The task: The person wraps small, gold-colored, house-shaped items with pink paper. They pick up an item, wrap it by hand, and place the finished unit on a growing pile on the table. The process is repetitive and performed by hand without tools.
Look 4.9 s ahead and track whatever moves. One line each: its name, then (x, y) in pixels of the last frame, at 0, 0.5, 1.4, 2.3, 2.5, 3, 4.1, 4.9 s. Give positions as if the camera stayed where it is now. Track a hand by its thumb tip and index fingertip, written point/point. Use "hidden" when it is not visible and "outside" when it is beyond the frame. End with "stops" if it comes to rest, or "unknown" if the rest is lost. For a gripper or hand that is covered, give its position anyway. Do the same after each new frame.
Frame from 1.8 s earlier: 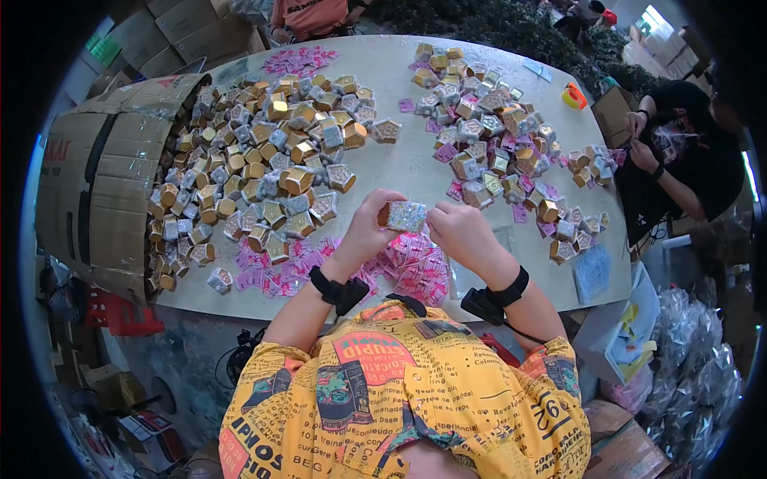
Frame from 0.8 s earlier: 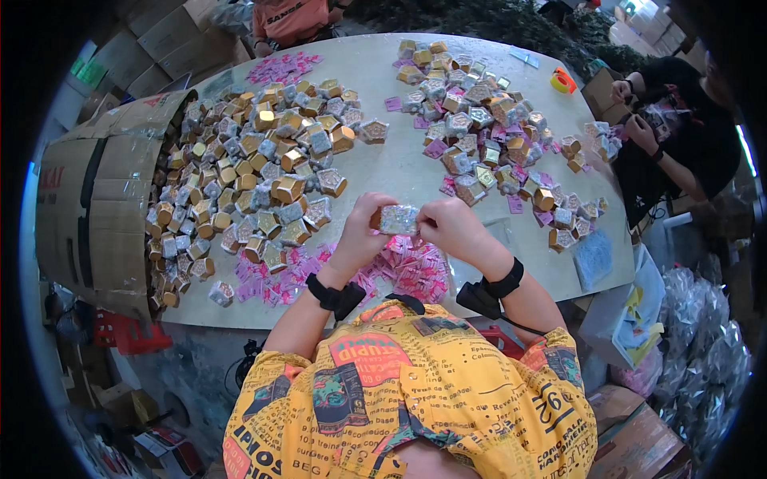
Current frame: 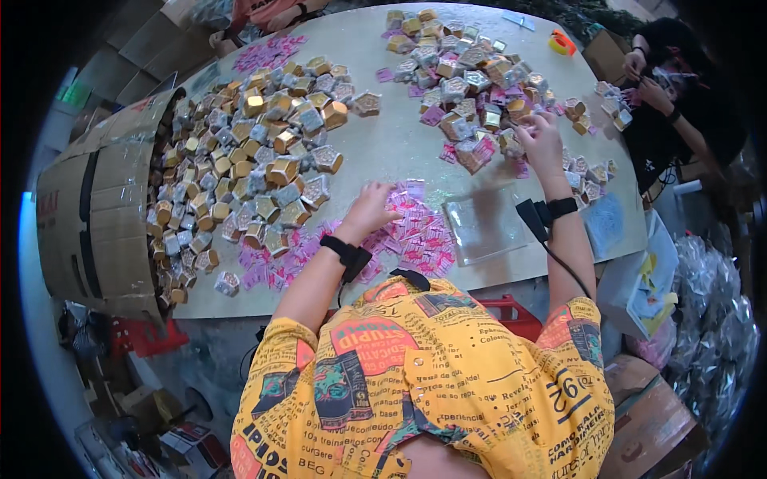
pink paper tag: hidden hidden hidden (388, 193) (392, 193) (411, 193) (407, 192) (418, 187)
thin clear tag string: hidden hidden (442, 205) (432, 199) (425, 187) (414, 183) (402, 210) hidden
left hand: (396, 218)/(392, 186) (411, 225)/(421, 212) (403, 221)/(407, 215) (390, 193)/(389, 192) (391, 194)/(389, 193) (411, 192)/(407, 187) (398, 221)/(393, 224) (324, 197)/(314, 184)
right hand: (514, 130)/(519, 126) (444, 228)/(446, 227) (445, 207)/(445, 206) (440, 197)/(437, 193) (434, 188)/(430, 182) (423, 187)/(418, 181) (411, 221)/(408, 218) (407, 220)/(411, 215)

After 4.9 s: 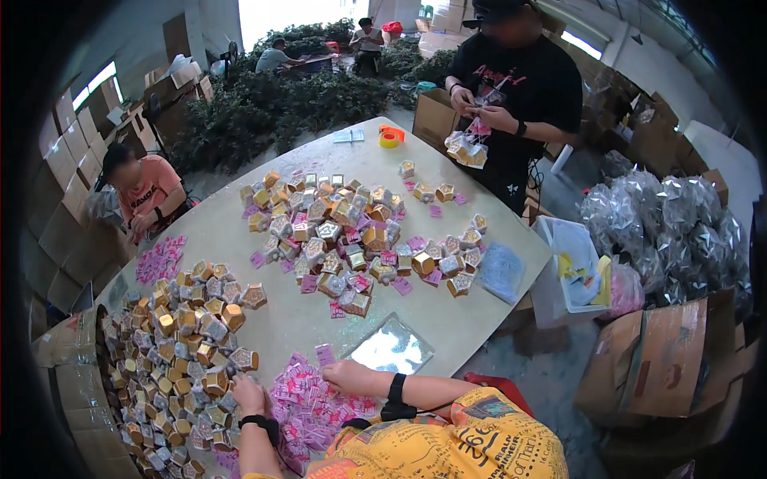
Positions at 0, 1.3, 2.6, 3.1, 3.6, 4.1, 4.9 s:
gold house-shaped ornament: (237, 383) (274, 372) (280, 363) (287, 365) (315, 361) hidden hidden
left hand: (259, 388)/(245, 380) (296, 371)/(273, 355) (297, 371)/(283, 353) (304, 373)/(289, 355) (326, 368)/(308, 346) (336, 381)/(326, 366) (325, 348)/(313, 335)
right hand: (330, 385)/(332, 379) (303, 355)/(303, 352) (311, 352)/(312, 350) (313, 352)/(317, 354) (332, 341)/(339, 343) (376, 366)/(375, 354) (384, 362)/(381, 360)

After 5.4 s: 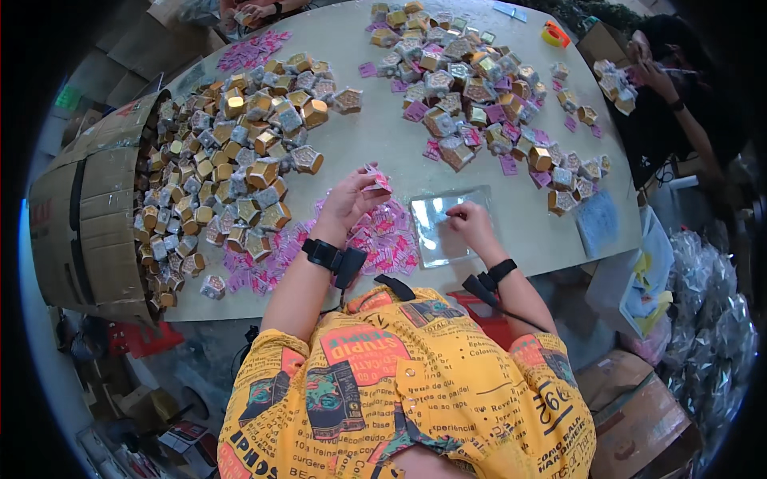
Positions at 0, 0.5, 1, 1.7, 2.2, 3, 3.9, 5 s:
pink paper tag: (378, 181) (391, 195) (399, 206) (409, 203) (411, 204) (398, 203) (392, 201) (399, 196)
left hand: (371, 175)/(376, 166) (390, 186)/(395, 174) (400, 194)/(404, 188) (410, 192)/(413, 190) (414, 192)/(416, 192) (398, 188)/(402, 189) (389, 185)/(393, 187) (388, 176)/(387, 174)
right hand: (454, 220)/(450, 214) (454, 214)/(450, 210) (465, 221)/(463, 220) (459, 226)/(460, 221) (460, 222)/(460, 216) (447, 206)/(450, 205) (452, 211)/(452, 213) (421, 206)/(419, 207)

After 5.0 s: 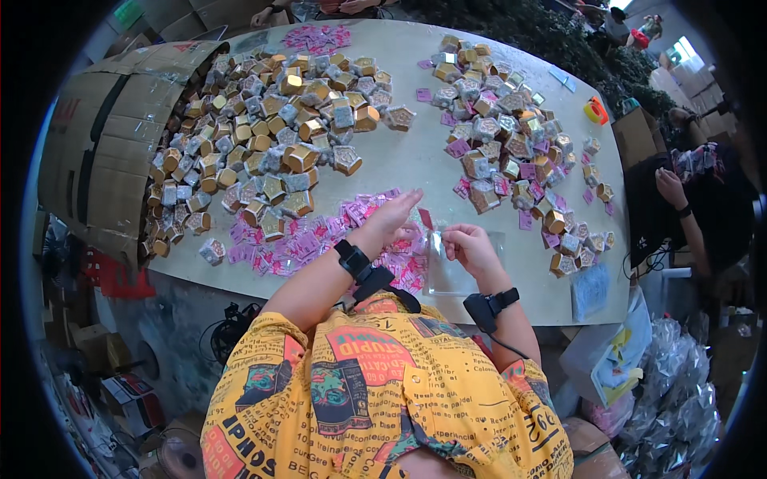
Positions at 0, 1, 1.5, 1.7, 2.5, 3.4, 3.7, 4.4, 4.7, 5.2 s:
gold house-shaped ornament: (346, 159) (346, 159) (346, 159) (346, 159) (382, 142) (399, 155) (403, 156) (398, 162) stops
thin clear tag string: (439, 231) (438, 217) (427, 221) (421, 212) hidden hidden hidden hidden hidden hidden
left hand: (422, 197)/(420, 196) (427, 220)/(431, 213) (422, 222)/(418, 221) (418, 216)/(416, 219) (377, 136)/(379, 142) (384, 136)/(400, 152) (386, 138)/(397, 149) (382, 144)/(400, 161) stops
right hand: (445, 233)/(442, 234) (448, 218)/(445, 219) (432, 223)/(433, 223) (428, 222)/(426, 217) (439, 186)/(438, 185) (426, 172)/(428, 171) (429, 173)/(430, 173) (424, 175)/(426, 176) stops

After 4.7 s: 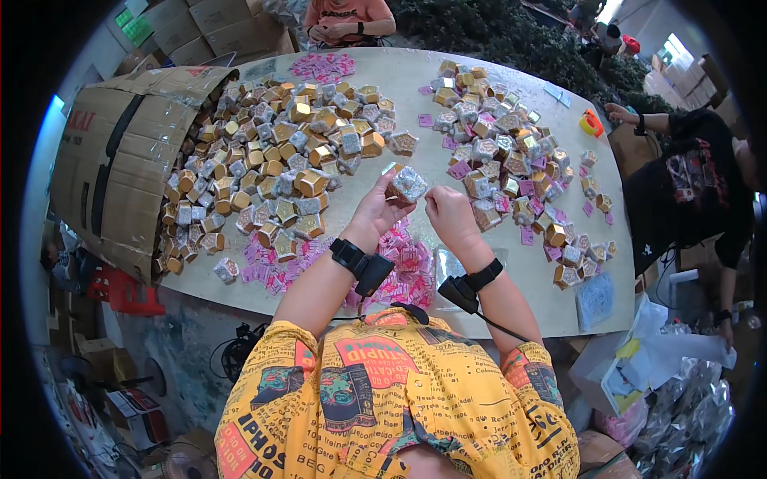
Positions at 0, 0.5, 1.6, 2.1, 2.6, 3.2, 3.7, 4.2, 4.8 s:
gold house-shaped ornament: (406, 184) (406, 185) (410, 184) (404, 188) (403, 187) (401, 185) (404, 188) (404, 194) (459, 199)
left hand: (391, 168)/(403, 181) (391, 168)/(402, 180) (397, 169)/(404, 178) (391, 165)/(406, 170) (387, 167)/(404, 170) (388, 167)/(403, 168) (391, 168)/(404, 169) (389, 174)/(404, 181) (406, 197)/(398, 200)
right hand: (429, 200)/(433, 198) (430, 200)/(433, 197) (434, 200)/(432, 201) (430, 199)/(433, 197) (428, 198)/(430, 200) (430, 200)/(431, 203) (429, 198)/(430, 201) (427, 208)/(423, 210) (477, 205)/(476, 206)

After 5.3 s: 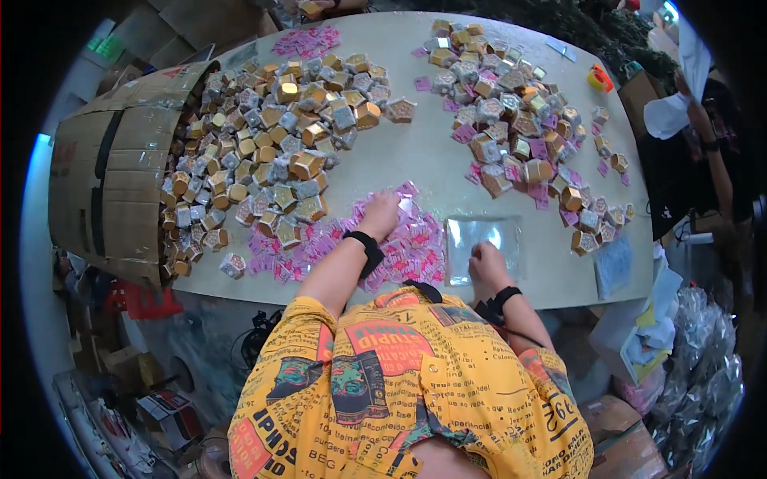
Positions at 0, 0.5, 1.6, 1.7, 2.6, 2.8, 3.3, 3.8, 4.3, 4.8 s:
gold house-shaped ornament: (501, 188) (529, 207) stops
gold house-shaped ornament: (399, 110) (399, 110) (399, 110) (399, 110) (399, 110) (399, 110) (399, 110) (405, 107) (422, 136) (419, 147)
pink paper tag: hidden (390, 187) (427, 207) (427, 206) (435, 201) (433, 200) (424, 181) (459, 198) hidden hidden
thin clear tag string: hidden hidden (440, 212) (439, 212) (435, 188) (431, 188) (418, 190) hidden hidden hidden
left hand: (394, 210)/(398, 200) (392, 195)/(390, 180) (428, 216)/(440, 199) (430, 214)/(440, 199) (428, 196)/(429, 190) (428, 191)/(427, 183) (413, 200)/(413, 202) (408, 111)/(410, 99) (421, 134)/(423, 134) (407, 135)/(414, 141)
right hand: (475, 259)/(476, 254) (481, 252)/(484, 251) (449, 216)/(436, 163) (450, 215)/(435, 164) (443, 186)/(442, 188) (437, 189)/(436, 193) (426, 201)/(423, 196) (461, 197)/(462, 196) (457, 163)/(457, 162) (441, 165)/(444, 165)

